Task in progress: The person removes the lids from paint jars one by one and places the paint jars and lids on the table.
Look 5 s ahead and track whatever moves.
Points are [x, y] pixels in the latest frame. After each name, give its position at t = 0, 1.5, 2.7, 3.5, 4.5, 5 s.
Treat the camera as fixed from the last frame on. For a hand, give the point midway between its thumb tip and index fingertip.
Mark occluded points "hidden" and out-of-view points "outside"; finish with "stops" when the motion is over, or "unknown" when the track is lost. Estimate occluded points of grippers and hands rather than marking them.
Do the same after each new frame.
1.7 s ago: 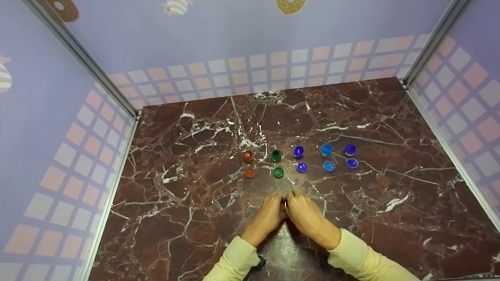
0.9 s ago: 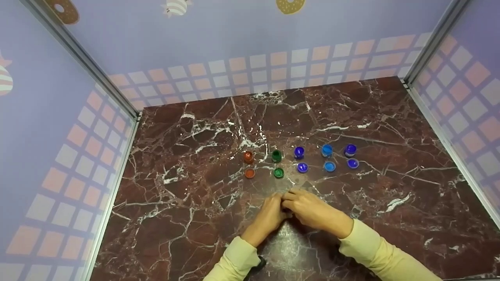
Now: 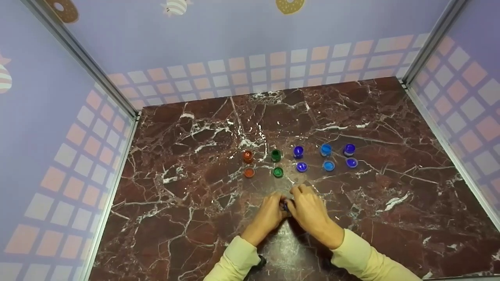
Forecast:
right hand: [288, 194] [283, 205] [286, 189] [284, 201] [287, 201] [292, 200]

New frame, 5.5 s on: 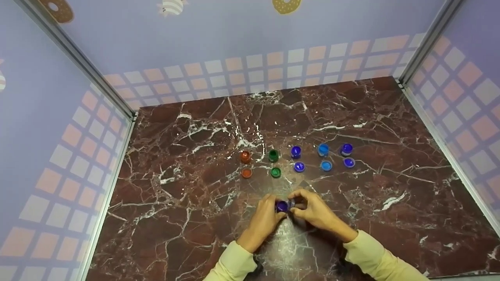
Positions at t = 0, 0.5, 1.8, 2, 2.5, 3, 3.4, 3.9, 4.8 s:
purple paint jar: [281, 207] [273, 210] [241, 206] [236, 200] [229, 190] [226, 177] [222, 169] [218, 162] [216, 160]
purple jar lid: [291, 204] [286, 206] [279, 212] [276, 213] [268, 213] [260, 215] [254, 211] [247, 205] [230, 185]
left hand: [280, 205] [272, 208] [242, 203] [236, 198] [231, 187] [226, 175] [222, 167] [218, 160] [217, 158]
right hand: [288, 202] [283, 203] [272, 212] [269, 212] [262, 213] [254, 215] [249, 210] [242, 203] [226, 183]

